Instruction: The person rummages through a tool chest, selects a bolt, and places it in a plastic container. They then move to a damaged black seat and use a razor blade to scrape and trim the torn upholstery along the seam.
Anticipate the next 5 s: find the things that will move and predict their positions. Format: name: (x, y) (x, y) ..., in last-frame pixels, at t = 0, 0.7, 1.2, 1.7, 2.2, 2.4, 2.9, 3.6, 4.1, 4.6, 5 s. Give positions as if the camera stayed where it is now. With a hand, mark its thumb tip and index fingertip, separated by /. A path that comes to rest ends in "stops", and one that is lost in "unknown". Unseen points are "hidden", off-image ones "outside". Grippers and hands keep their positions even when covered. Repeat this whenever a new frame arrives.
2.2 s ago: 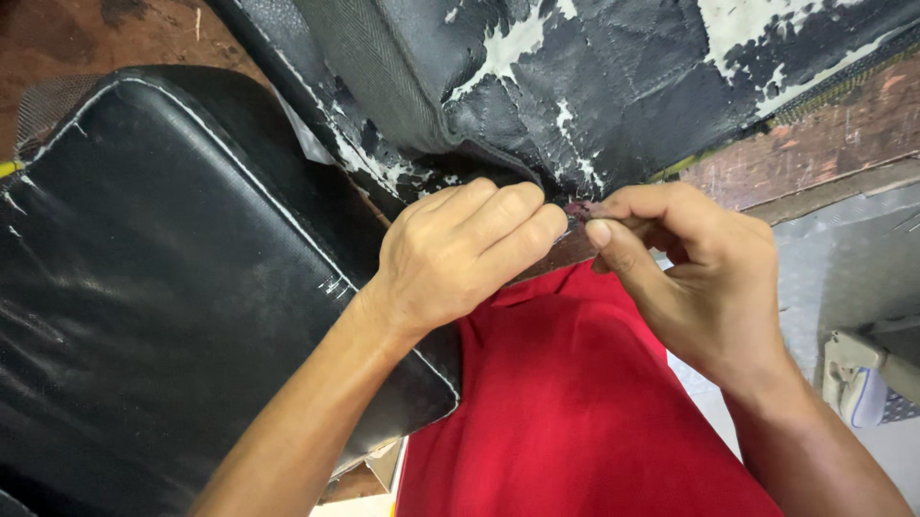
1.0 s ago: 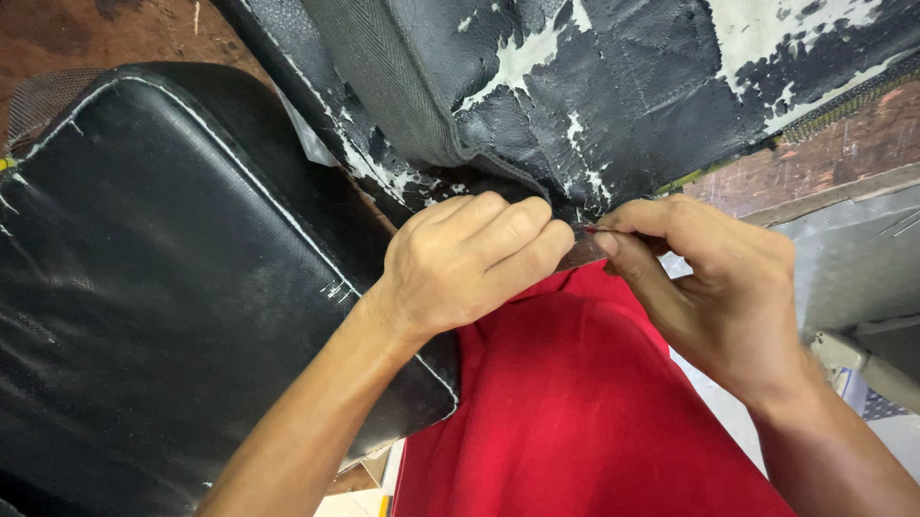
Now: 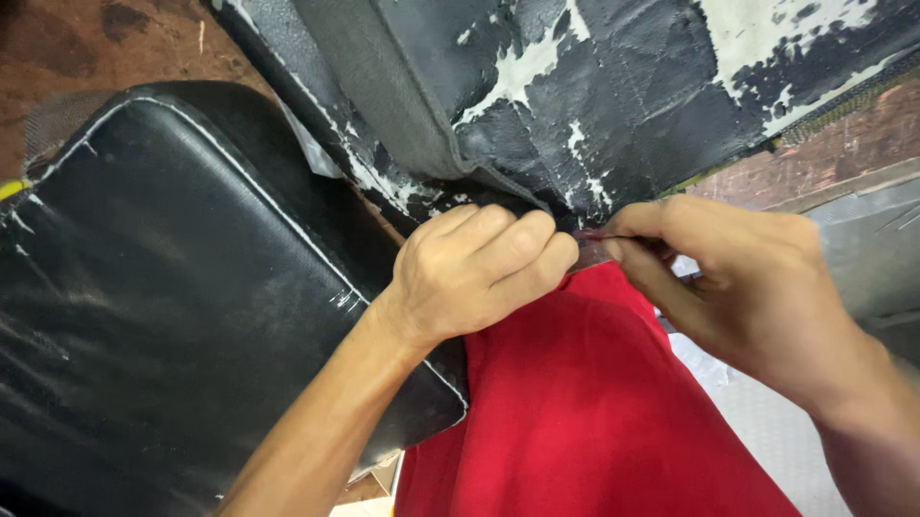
double-edge razor blade: (591, 234) (711, 212) (674, 239) (612, 243) (588, 254) (581, 248) (580, 250) (624, 266) (672, 258) (594, 250) (586, 253)
peeling black seat cover with strap: (574, 90) (569, 85) (564, 87) (561, 94) (565, 100) (565, 103) (567, 104) (570, 107) (564, 99) (565, 110) (569, 113)
left hand: (545, 252)/(565, 241) (621, 241)/(559, 254) (579, 245)/(555, 247) (563, 251)/(545, 261) (562, 261)/(551, 257) (562, 260)/(551, 257) (567, 266)/(551, 258) (563, 264)/(553, 257) (555, 228)/(538, 228) (566, 259)/(538, 260) (561, 268)/(533, 268)
right hand: (617, 253)/(619, 231) (704, 227)/(711, 222) (666, 256)/(686, 244) (612, 264)/(638, 244) (586, 268)/(599, 282) (581, 266)/(606, 287) (581, 269)/(612, 308) (617, 286)/(615, 274) (663, 265)/(688, 259) (593, 266)/(608, 283) (587, 270)/(604, 291)

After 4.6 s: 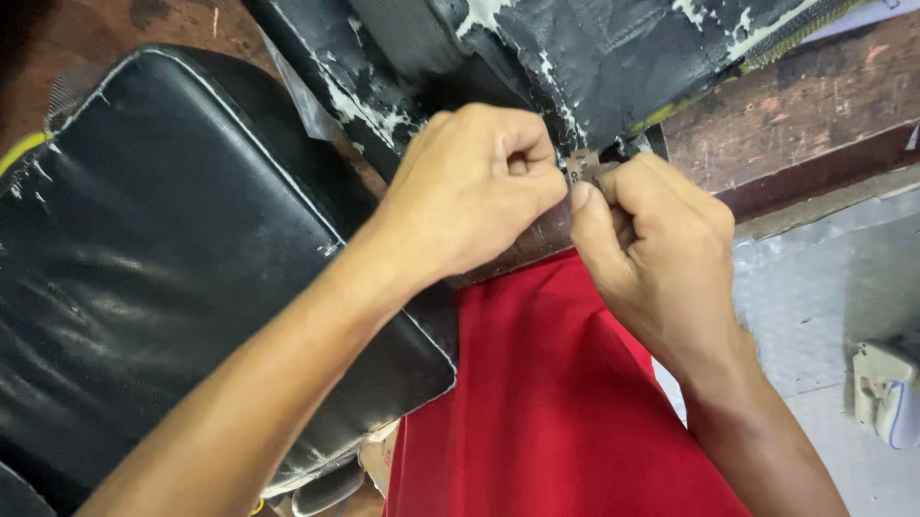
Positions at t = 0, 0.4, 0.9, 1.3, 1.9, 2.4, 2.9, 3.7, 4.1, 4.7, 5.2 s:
double-edge razor blade: (582, 171) (575, 177) (573, 184) (647, 189) (616, 164) (584, 175) (574, 192) (581, 182) (578, 188) (578, 193) (573, 196)
peeling black seat cover with strap: (546, 29) (551, 32) (552, 36) (546, 33) (547, 33) (549, 39) (553, 46) (557, 39) stops
left hand: (555, 180)/(530, 189) (552, 190)/(526, 196) (554, 196)/(530, 199) (537, 183)/(551, 159) (540, 182)/(541, 172) (528, 207)/(547, 175) (518, 206)/(542, 186) (525, 208)/(546, 196) (525, 207)/(548, 192) (526, 213)/(546, 196) (519, 216)/(539, 213)
right hand: (582, 187)/(598, 203) (578, 194)/(595, 213) (573, 201)/(605, 233) (638, 201)/(643, 181) (615, 181)/(634, 161) (593, 181)/(600, 159) (588, 210)/(596, 187) (600, 202)/(609, 178) (590, 208)/(605, 181) (591, 214)/(609, 187) (595, 217)/(600, 192)

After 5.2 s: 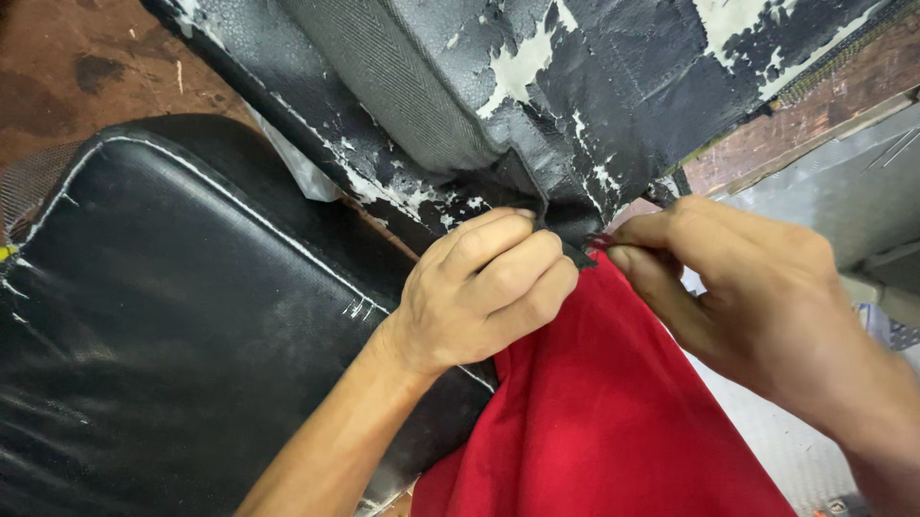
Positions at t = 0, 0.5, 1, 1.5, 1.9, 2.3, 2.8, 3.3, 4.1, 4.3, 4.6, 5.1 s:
double-edge razor blade: (599, 241) (586, 240) (572, 237) (561, 239) (572, 237) (573, 225) (709, 200) (681, 260) (677, 269) (671, 265) (670, 276) (665, 273)
peeling black seat cover with strap: (576, 83) (573, 82) (573, 76) (574, 72) (568, 59) (566, 71) (623, 67) (680, 89) (683, 82) stops
left hand: (545, 263)/(572, 267) (539, 258)/(555, 254) (529, 273)/(546, 272) (522, 269)/(536, 271) (499, 261)/(489, 269) (608, 273)/(510, 276) (608, 254)/(580, 270) (659, 273)/(673, 254) (646, 276)/(664, 256) (648, 275)/(658, 265) (637, 275)/(653, 268) (625, 278)/(657, 264)
right hand: (624, 261)/(627, 237) (603, 262)/(610, 242) (586, 255)/(595, 245) (580, 258)/(586, 246) (580, 266)/(584, 257) (575, 254)/(570, 247) (709, 224)/(702, 218) (679, 272)/(694, 279) (686, 298)/(702, 289) (685, 297)/(698, 286) (684, 310)/(697, 297) (678, 304)/(689, 288)

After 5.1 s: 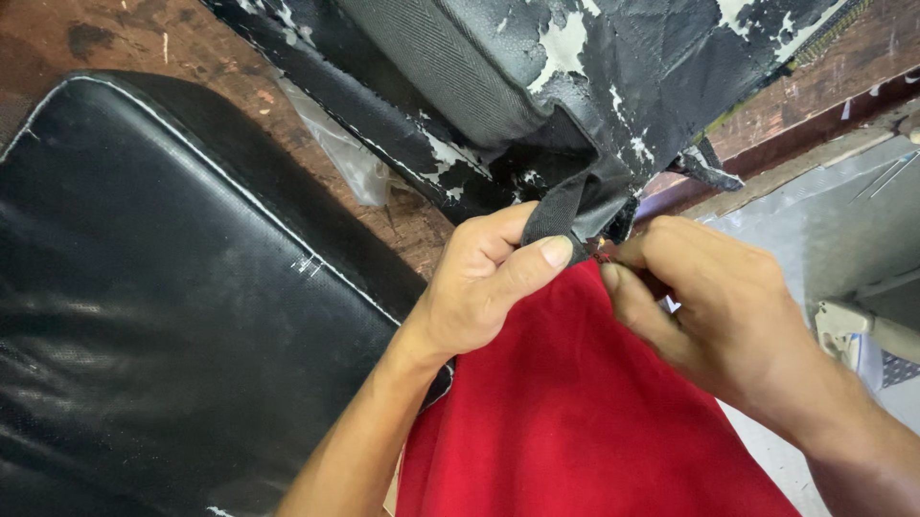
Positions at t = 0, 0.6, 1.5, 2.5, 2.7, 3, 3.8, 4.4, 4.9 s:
double-edge razor blade: (601, 250) (590, 241) (584, 234) (577, 247) (585, 250) (680, 169) (601, 224) hidden hidden
peeling black seat cover with strap: (611, 62) (614, 63) (611, 61) (610, 68) (611, 60) (584, 56) (537, 30) outside outside
left hand: (558, 248)/(593, 240) (544, 247)/(564, 253) (524, 242)/(544, 259) (514, 247)/(542, 258) (535, 249)/(566, 254) (510, 227)/(476, 259) (527, 153)/(477, 154) (561, 116)/(505, 128) (575, 63)/(506, 46)
right hand: (613, 280)/(622, 264) (597, 265)/(614, 262) (580, 248)/(601, 264) (570, 255)/(593, 282) (579, 272)/(590, 283) (670, 190)/(668, 187) (641, 209)/(620, 185) (571, 171)/(550, 179) (572, 163)/(553, 165)

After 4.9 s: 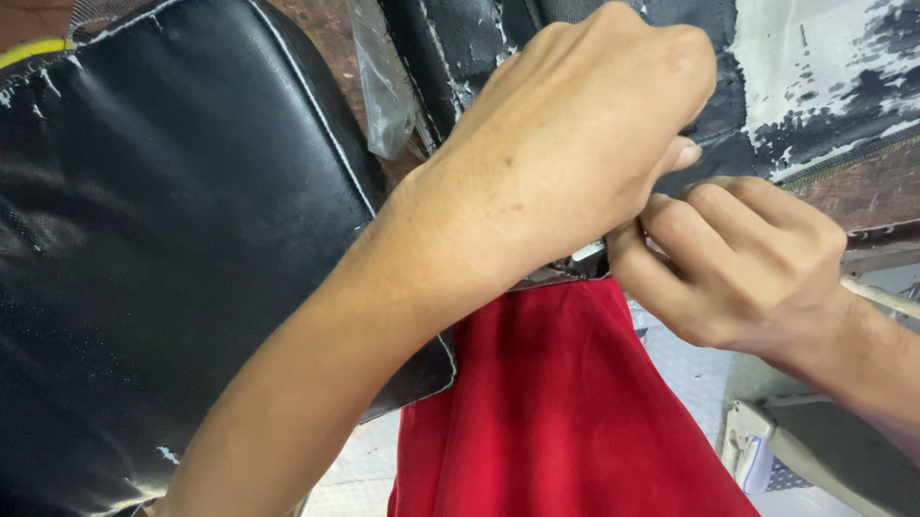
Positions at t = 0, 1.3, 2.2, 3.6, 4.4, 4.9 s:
double-edge razor blade: hidden (632, 207) (608, 210) hidden hidden hidden
peeling black seat cover with strap: (676, 29) (673, 90) (664, 96) (722, 104) (745, 97) (748, 105)
left hand: (692, 148)/(643, 114) (614, 158)/(539, 174) (605, 183)/(527, 198) (668, 119)/(640, 112) (652, 121)/(648, 106) (661, 132)/(651, 108)
right hand: (650, 225)/(636, 221) (653, 222)/(646, 254) (611, 221)/(611, 264) (610, 217)/(601, 210) (621, 219)/(614, 206) (620, 218)/(623, 215)

